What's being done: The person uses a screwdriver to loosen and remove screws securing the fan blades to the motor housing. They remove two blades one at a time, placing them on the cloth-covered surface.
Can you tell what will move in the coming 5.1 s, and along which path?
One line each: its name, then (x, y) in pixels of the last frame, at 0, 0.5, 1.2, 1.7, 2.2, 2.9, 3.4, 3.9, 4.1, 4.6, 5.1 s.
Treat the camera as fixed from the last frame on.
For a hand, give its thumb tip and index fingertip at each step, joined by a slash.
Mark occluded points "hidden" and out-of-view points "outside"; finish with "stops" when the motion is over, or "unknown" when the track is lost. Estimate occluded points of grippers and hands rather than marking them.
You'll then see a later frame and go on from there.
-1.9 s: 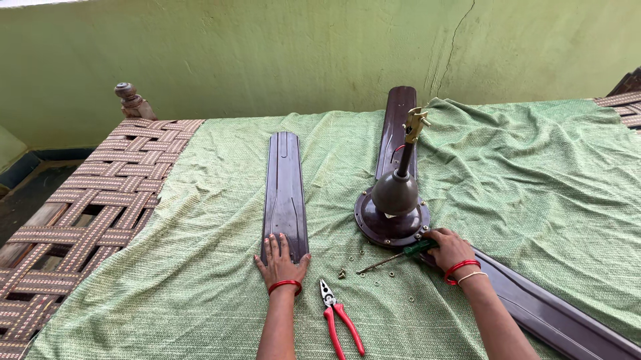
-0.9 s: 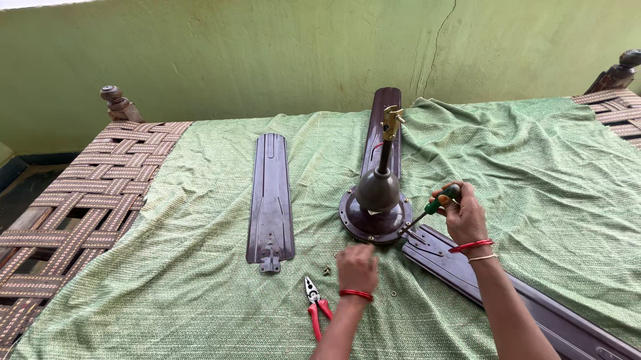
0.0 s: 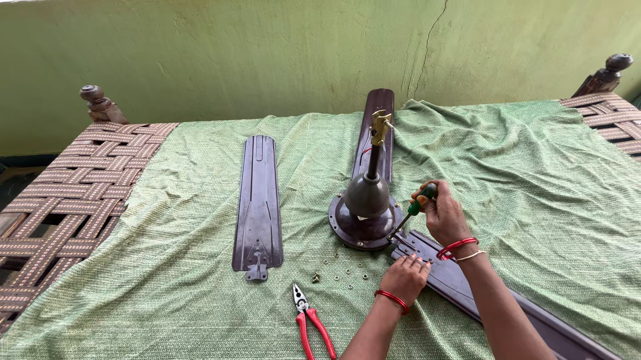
green-handled screwdriver: (415, 209) (402, 209) (392, 210) (395, 209) (397, 207) stops
left hand: (422, 273)/(426, 262) (408, 278)/(415, 270) (405, 278)/(413, 273) (406, 277)/(414, 272) (406, 277)/(415, 271) (406, 277)/(415, 271) (406, 277)/(415, 271) (406, 276)/(415, 271) (406, 277)/(416, 271) (390, 278)/(399, 249) (391, 278)/(369, 242)
right hand: (422, 196)/(425, 188) (395, 195)/(412, 184) (385, 208)/(390, 196) (402, 201)/(399, 184) (396, 197)/(397, 179) (389, 199)/(398, 181) (383, 205)/(395, 186) (389, 193)/(395, 178) (390, 193)/(397, 171) (392, 188)/(401, 165) (396, 188)/(397, 166)

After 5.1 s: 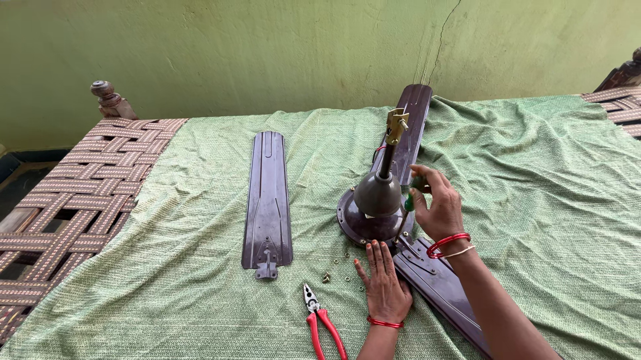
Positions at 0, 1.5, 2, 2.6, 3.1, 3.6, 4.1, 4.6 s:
green-handled screwdriver: (409, 205) (409, 203) (408, 205) (407, 202) (407, 202) (406, 204) (416, 204) (454, 197)
right hand: (409, 189)/(411, 166) (413, 187)/(414, 163) (408, 188)/(412, 166) (399, 192)/(413, 169) (404, 189)/(415, 168) (401, 189)/(415, 168) (428, 190)/(432, 168) (452, 186)/(455, 173)

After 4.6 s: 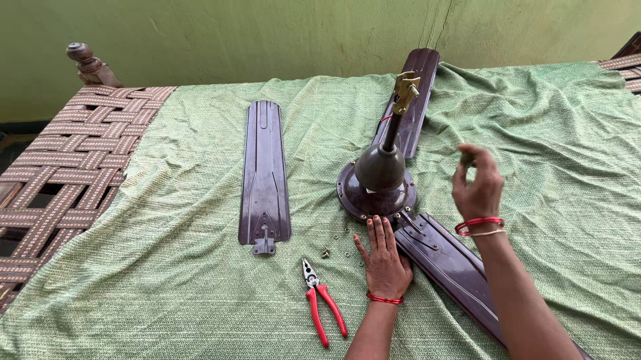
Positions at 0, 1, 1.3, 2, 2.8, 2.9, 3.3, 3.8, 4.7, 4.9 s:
green-handled screwdriver: (462, 172) (422, 200) stops
small metal screw: (397, 215) (394, 215) (394, 215) (393, 215) (394, 214) (395, 214) (397, 214) (356, 237) hidden hidden
right hand: (458, 162)/(461, 147) (395, 216)/(404, 212) (394, 217)/(398, 211) (395, 215)/(393, 212) (404, 214)/(395, 210) (401, 214)/(395, 211) (398, 212)/(398, 208) (357, 238)/(357, 230) (391, 220)/(386, 216) (429, 226)/(407, 221)

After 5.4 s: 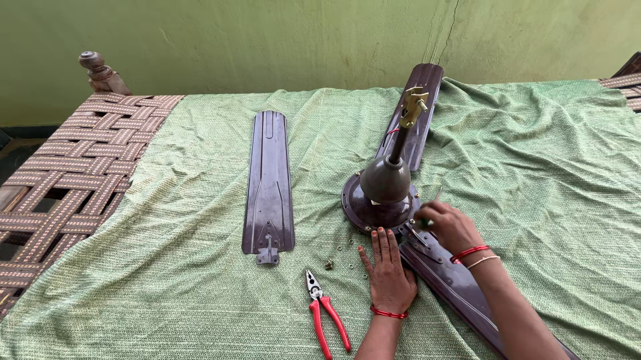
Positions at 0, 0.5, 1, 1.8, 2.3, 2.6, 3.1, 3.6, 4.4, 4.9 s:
green-handled screwdriver: (428, 217) (444, 189) (435, 195) (428, 193) (428, 196) (432, 191) (428, 189) stops
right hand: (423, 225)/(418, 217) (454, 180)/(468, 172) (445, 180)/(459, 173) (422, 178)/(444, 171) (425, 187)/(433, 175) (438, 182)/(442, 162) (432, 175)/(439, 155) (428, 172)/(435, 152) stops

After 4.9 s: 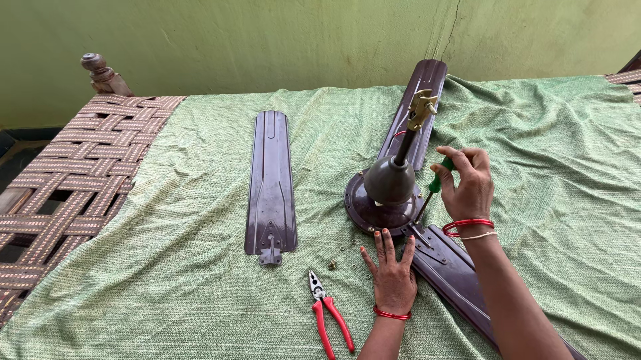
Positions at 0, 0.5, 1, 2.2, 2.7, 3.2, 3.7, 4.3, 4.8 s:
right hand: (433, 167)/(441, 150) (432, 167)/(443, 149) (434, 167)/(445, 147) (442, 165)/(448, 148) (442, 165)/(445, 148) (447, 168)/(452, 151) (435, 168)/(453, 152) (443, 167)/(450, 145) (435, 169)/(444, 150)

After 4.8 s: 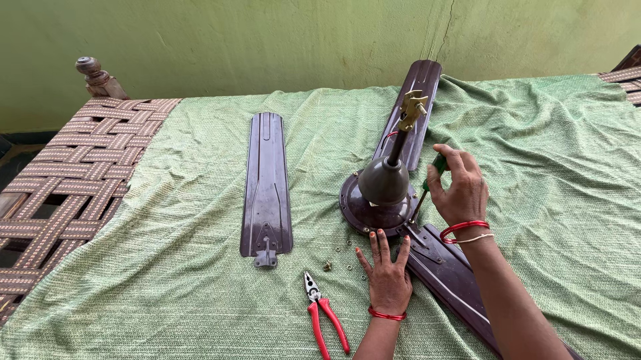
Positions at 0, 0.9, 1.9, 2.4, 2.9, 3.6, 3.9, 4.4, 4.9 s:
green-handled screwdriver: (429, 184) (429, 182) (455, 172) (438, 206) stops
right hand: (428, 169)/(437, 149) (432, 166)/(440, 147) (456, 166)/(452, 155) (431, 227)/(421, 225) (421, 223)/(419, 217) (412, 226)/(409, 217) (412, 223)/(415, 216) stops

